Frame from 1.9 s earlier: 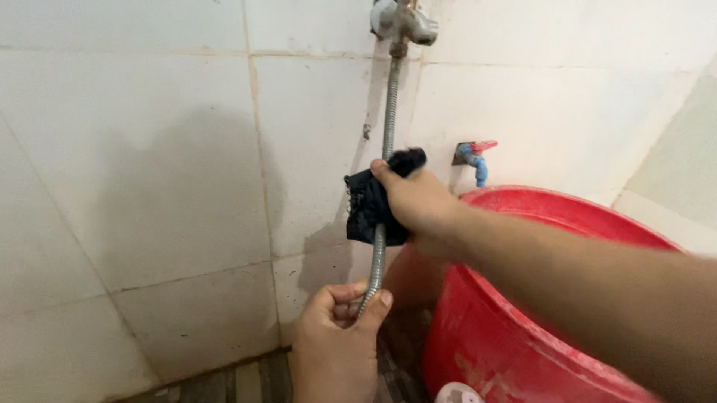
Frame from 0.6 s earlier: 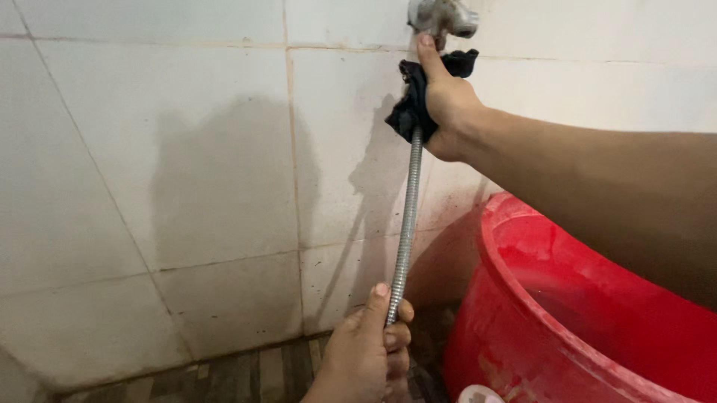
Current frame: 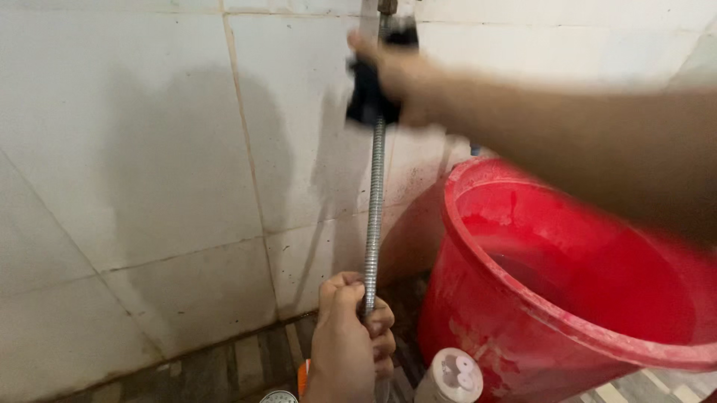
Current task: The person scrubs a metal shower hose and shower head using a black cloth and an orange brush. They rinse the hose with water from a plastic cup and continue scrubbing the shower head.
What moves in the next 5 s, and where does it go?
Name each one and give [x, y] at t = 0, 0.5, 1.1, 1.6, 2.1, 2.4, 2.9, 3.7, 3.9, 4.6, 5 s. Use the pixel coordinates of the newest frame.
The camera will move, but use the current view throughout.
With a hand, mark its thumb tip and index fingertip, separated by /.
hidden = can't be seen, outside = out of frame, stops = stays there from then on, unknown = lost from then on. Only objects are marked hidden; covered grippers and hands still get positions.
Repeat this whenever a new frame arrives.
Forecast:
black cloth: [372, 85] [350, 177] [367, 57] [374, 157] [353, 318] [358, 381] [360, 224] [362, 221] [393, 161] [371, 161] [372, 206]
metal shower hose: [374, 224] [353, 250] [369, 214] [375, 243] [373, 216] [386, 241] [357, 291] [437, 163] [360, 228] [349, 212] [455, 174]
left hand: [356, 286]/[368, 285] [316, 270]/[338, 283] [353, 297]/[356, 279] [362, 304]/[367, 290] [369, 365]/[380, 366] [361, 377]/[367, 381] [362, 392]/outside [351, 258]/[351, 287] [321, 300]/[329, 333] [326, 255]/[323, 290] [346, 249]/[345, 280]
right hand: [338, 18]/[345, 66] [323, 125]/[344, 164] [349, 2]/[352, 27] [365, 105]/[359, 137] [343, 279]/[354, 320] [335, 343]/[348, 351] [339, 192]/[355, 209] [373, 185]/[357, 201] [397, 131]/[389, 136] [382, 116]/[370, 129] [376, 165]/[363, 187]

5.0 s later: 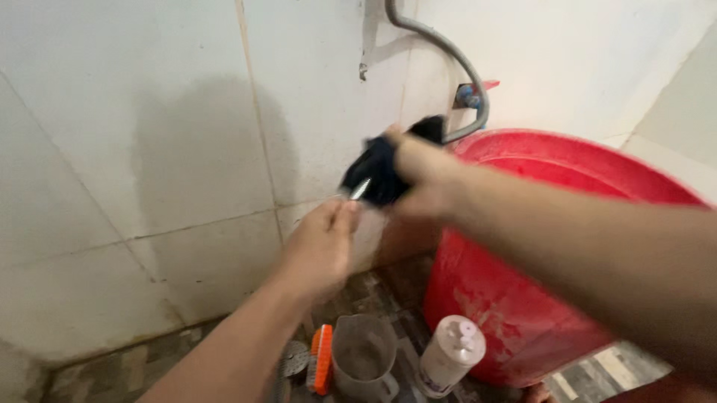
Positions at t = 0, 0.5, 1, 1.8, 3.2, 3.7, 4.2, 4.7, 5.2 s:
black cloth: [381, 168] [422, 74] [361, 179] [407, 61] [425, 22] [374, 174] [359, 150] [356, 141] [455, 34]
metal shower hose: [462, 132] [384, 144] [429, 131] [370, 140] [375, 102] [474, 80] [531, 83] [587, 32] [394, 122]
chrome shower head: [294, 359] [294, 359] [294, 359] [294, 359] [294, 359] [305, 371] [319, 384] [328, 331] [278, 374]
left hand: [355, 201]/[354, 232] [335, 218]/[340, 253] [342, 233]/[348, 262] [335, 236]/[345, 277] [313, 205]/[324, 233] [350, 220]/[349, 254] [319, 144]/[345, 184] [353, 248]/[340, 228] [315, 285]/[302, 273]
right hand: [385, 128]/[373, 148] [429, 42]/[416, 54] [363, 121]/[356, 151] [404, 20]/[392, 34] [456, 0]/[431, 32] [387, 110]/[371, 145] [376, 111]/[357, 145] [364, 69]/[339, 113] outside/[429, 13]

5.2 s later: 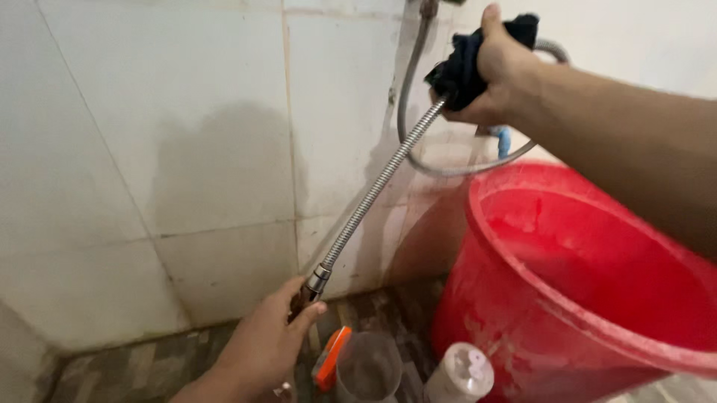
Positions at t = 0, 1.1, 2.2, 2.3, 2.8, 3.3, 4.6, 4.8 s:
black cloth: [465, 69] [340, 231] [405, 166] [457, 110] [416, 249] [443, 206] outside outside
metal shower hose: [406, 148] [526, 114] [525, 145] [402, 178] [537, 195] [394, 253] [403, 235] [395, 258]
chrome shower head: [282, 386] [332, 294] [313, 303] [283, 318] [227, 310] [283, 345] hidden hidden
left hand: [324, 299]/[311, 286] [344, 290]/[330, 275] [315, 326]/[312, 302] [288, 335]/[286, 316] [311, 308]/[307, 282] [306, 343]/[295, 352] [404, 249]/[393, 249] [382, 258]/[393, 267]
right hand: [481, 5]/[442, 50] [344, 188]/[340, 219] [405, 97]/[391, 138] [471, 43]/[437, 96] [412, 201]/[391, 232] [469, 159]/[431, 188] [346, 373]/[355, 370] [343, 363]/[346, 378]

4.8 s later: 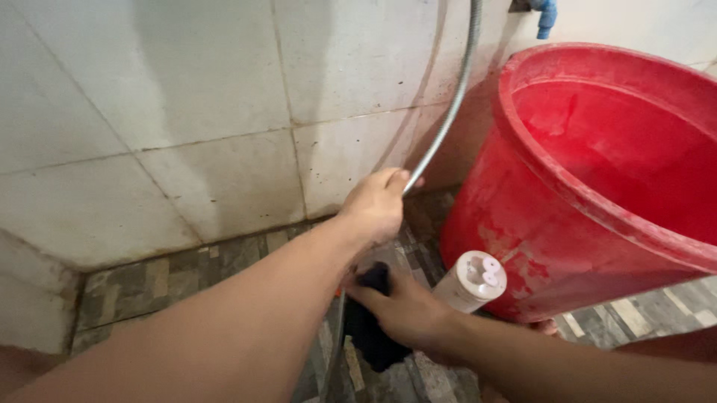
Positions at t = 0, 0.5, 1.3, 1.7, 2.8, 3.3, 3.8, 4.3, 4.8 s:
black cloth: [372, 325] [419, 352] [425, 334] stops
orange scrub brush: [338, 290] [338, 290] [338, 290] [322, 268] [479, 93] outside outside outside outside
metal shower hose: [417, 175] [355, 220] [345, 205] [340, 208] [411, 199] [404, 124] [409, 113] [410, 120] [407, 126]
left hand: [402, 174]/[414, 184] [352, 210]/[360, 222] [337, 214]/[353, 225] [335, 216]/[353, 228] [402, 217]/[422, 242] [395, 147]/[408, 165] [401, 144]/[410, 165] [399, 151]/[411, 168] [400, 153]/[410, 169]
right hand: [358, 285]/[361, 298] [423, 320]/[421, 334] [368, 228]/[373, 228] [365, 227]/[370, 225] [444, 84]/[428, 84] [421, 51]/outside outside outside outside

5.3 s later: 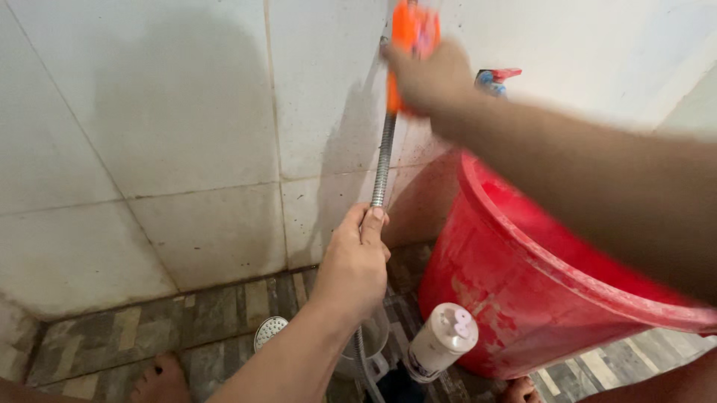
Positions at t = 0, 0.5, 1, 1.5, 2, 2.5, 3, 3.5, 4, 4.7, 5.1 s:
orange scrub brush: [410, 56] [401, 151] [403, 137] [418, 39] outside [428, 22] [430, 49] [428, 113] [400, 47] [406, 127] [455, 7]
metal shower hose: [381, 185] [374, 214] [385, 207] [390, 181] [404, 165] [392, 177] [392, 182] [381, 206] [380, 172] [369, 200] [389, 170]
left hand: [376, 209]/[385, 222] [374, 210]/[383, 219] [385, 206]/[397, 218] [388, 208]/[399, 223] [407, 211]/[413, 226] [399, 205]/[398, 216] [403, 207]/[393, 224] [375, 193]/[393, 227] [384, 195]/[369, 196] stops
right hand: [384, 48]/[413, 64] [373, 143]/[400, 145] [374, 137]/[409, 120] [381, 41]/[431, 31] outside [387, 43]/[416, 68] [395, 63]/[417, 80] [390, 150]/[429, 134] [378, 93]/[394, 51] [376, 174]/[359, 117] outside/[449, 5]

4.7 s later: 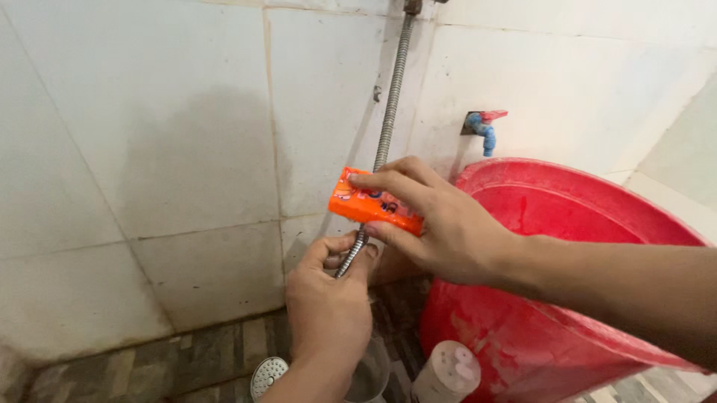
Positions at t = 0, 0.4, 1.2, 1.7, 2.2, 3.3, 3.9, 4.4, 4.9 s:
orange scrub brush: [375, 203] [427, 71] [385, 146] [391, 140] [407, 87] [413, 69] [411, 82] [401, 98] [377, 162]
metal shower hose: [358, 241] [376, 212] [369, 225] [374, 225] [383, 216] [393, 216] [388, 213] [386, 220] [375, 256]
left hand: [371, 237]/[360, 241] [376, 237]/[362, 238] [378, 239]/[367, 236] [381, 243]/[373, 243] [384, 238]/[381, 240] [394, 244]/[399, 259] [390, 240]/[396, 256] [393, 238]/[387, 246] [399, 236]/[390, 242]
right hand: [363, 218]/[347, 164] [410, 50]/[428, 57] [361, 147]/[413, 134] [371, 135]/[410, 152] [401, 56]/[391, 85] [424, 20]/[408, 39] [413, 48]/[400, 68] [385, 95]/[422, 25] [350, 185]/[376, 114]

